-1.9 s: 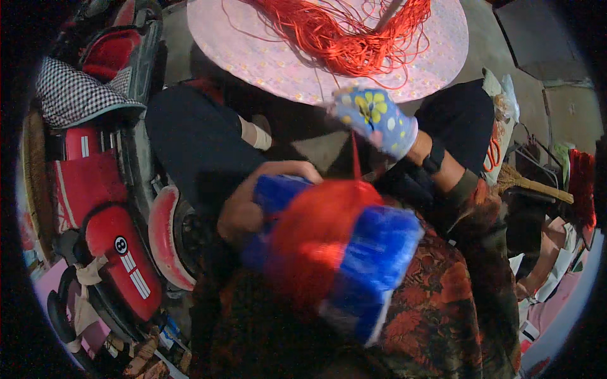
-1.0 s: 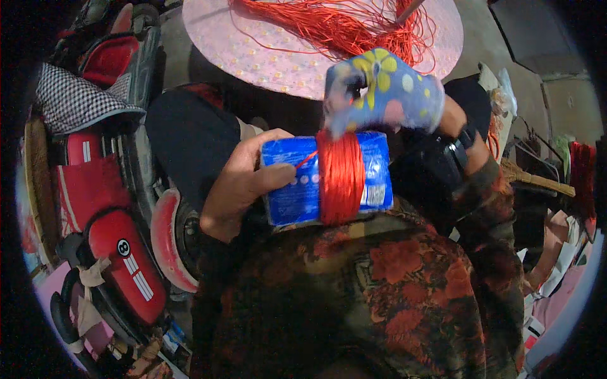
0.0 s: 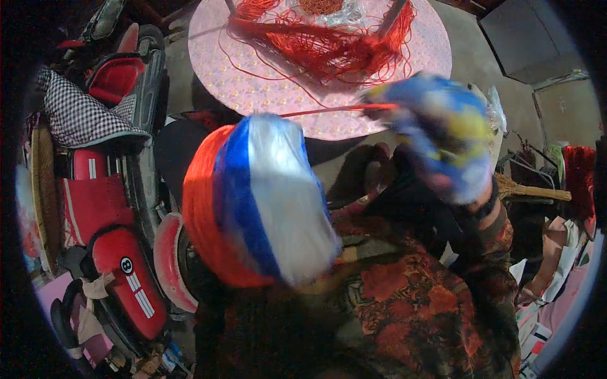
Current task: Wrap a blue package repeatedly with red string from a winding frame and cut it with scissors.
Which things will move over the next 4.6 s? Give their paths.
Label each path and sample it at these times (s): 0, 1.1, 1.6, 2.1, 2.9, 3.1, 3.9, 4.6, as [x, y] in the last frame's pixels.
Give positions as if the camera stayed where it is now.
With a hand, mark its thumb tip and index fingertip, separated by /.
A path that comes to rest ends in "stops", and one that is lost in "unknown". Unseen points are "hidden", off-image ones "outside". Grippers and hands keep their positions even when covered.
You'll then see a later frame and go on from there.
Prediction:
blue plastic package: [266, 199] [330, 206] [334, 205] [336, 173] [348, 225] [348, 225] [340, 241] [338, 249]
coil of red string: [209, 204] [338, 203] [348, 205] [340, 166] [352, 211] [351, 214] [342, 211] [339, 203]
left hand: [210, 195]/[243, 166] [292, 198]/[304, 175] [311, 197]/[312, 184] [301, 181]/[311, 162] [330, 236]/[327, 169] [326, 233]/[328, 170] [312, 229]/[322, 176] [308, 223]/[323, 164]
right hand: [373, 120]/[375, 106] [353, 146]/[348, 144] [355, 185]/[363, 175] [370, 191]/[381, 102] [378, 250]/[371, 167] [375, 247]/[370, 172] [371, 248]/[362, 172] [365, 240]/[349, 174]

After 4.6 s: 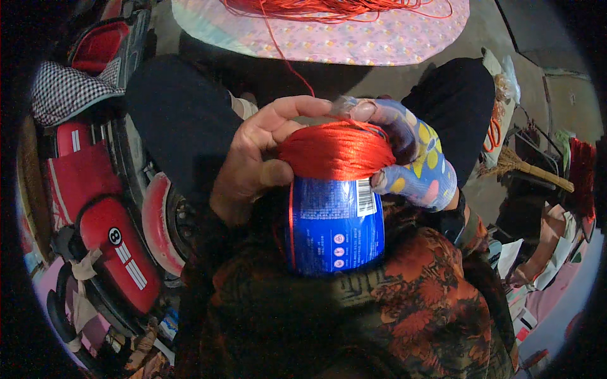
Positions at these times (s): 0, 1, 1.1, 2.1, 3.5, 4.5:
blue plastic package: [335, 208] [333, 205] [333, 205] [252, 197] [254, 203] [254, 203]
coil of red string: [337, 150] [331, 127] [331, 125] [420, 83] [326, 123] [300, 108]
left hand: [296, 174]/[318, 103] [297, 140]/[324, 100] [299, 137]/[326, 101] [226, 218]/[242, 142] [311, 135]/[321, 80] [317, 125]/[320, 98]
right hand: [369, 199]/[351, 114] [358, 143]/[335, 98] [359, 139]/[335, 98] [457, 79]/[435, 48] [353, 126]/[357, 105] [316, 109]/[320, 87]

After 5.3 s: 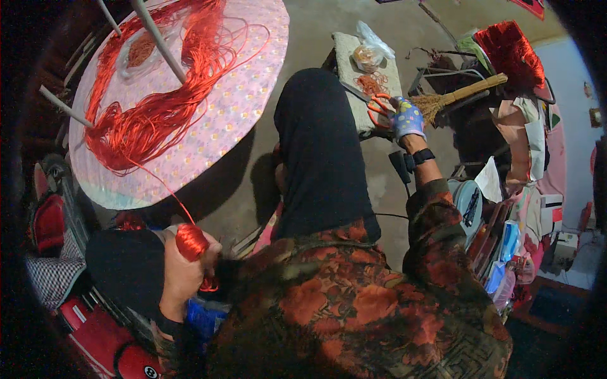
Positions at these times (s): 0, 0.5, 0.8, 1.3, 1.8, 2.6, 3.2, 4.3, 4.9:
coil of red string: [194, 249] [205, 236] [203, 232] [205, 229] [204, 229] [185, 226] [167, 247] [171, 245] [202, 229]
orange-handled scissors: [372, 103] [370, 103] [372, 111] [370, 115] [377, 125] stops
tan rubber band: hidden hidden hidden hidden hidden [238, 170] [179, 249] [188, 260] [199, 238]
left hand: [218, 243]/[212, 246] [226, 238]/[216, 226] [223, 228]/[215, 231] [225, 225]/[218, 227] [225, 226]/[216, 226] [214, 218]/[205, 208] [176, 235]/[184, 237] [175, 228]/[179, 236] [216, 240]/[206, 220]
right hand: [389, 110]/[391, 100] [384, 111]/[386, 108] [384, 122]/[388, 119] [391, 113]/[394, 112] [390, 102]/[393, 103] [256, 160]/[256, 153] [193, 246]/[189, 245] [209, 271]/[206, 262] [198, 239]/[187, 213]

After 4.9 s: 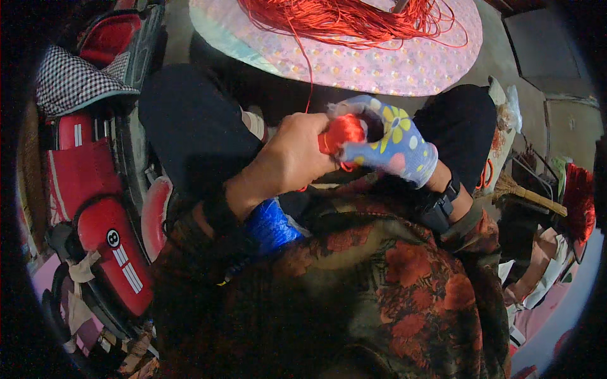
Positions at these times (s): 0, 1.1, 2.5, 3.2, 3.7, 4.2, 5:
coil of red string: [340, 138] [306, 124] [312, 121] [312, 123] [343, 132] [330, 128] [345, 143]
tan rubber band: [328, 144] [335, 123] [336, 114] [339, 118] [338, 128] [340, 101] [354, 121]
left hand: [338, 158]/[340, 133] [331, 110]/[323, 118] [334, 120]/[334, 112] [328, 100]/[333, 112] [362, 135]/[356, 145] [347, 111]/[352, 114] [354, 128]/[356, 112]
right hand: [342, 146]/[342, 114] [359, 145]/[357, 126] [357, 138]/[360, 107] [362, 138]/[362, 123] [381, 102]/[375, 101] [365, 141]/[368, 86] [452, 95]/[443, 81]

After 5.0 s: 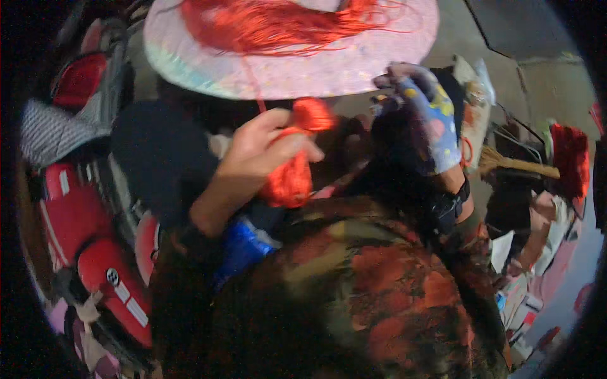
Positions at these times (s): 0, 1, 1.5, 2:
coil of red string: [297, 154] [222, 134] [175, 168] [169, 175]
orange-handled scissors: [466, 151] [472, 151] [366, 165] [312, 173]
tan rubber band: [302, 131] [205, 109] hidden hidden
left hand: [300, 139]/[304, 121] [203, 110]/[228, 96] [147, 143]/[162, 157] [144, 156]/[160, 170]
right hand: [402, 79]/[392, 67] [469, 148]/[475, 146] [349, 175]/[349, 145] [336, 174]/[303, 177]

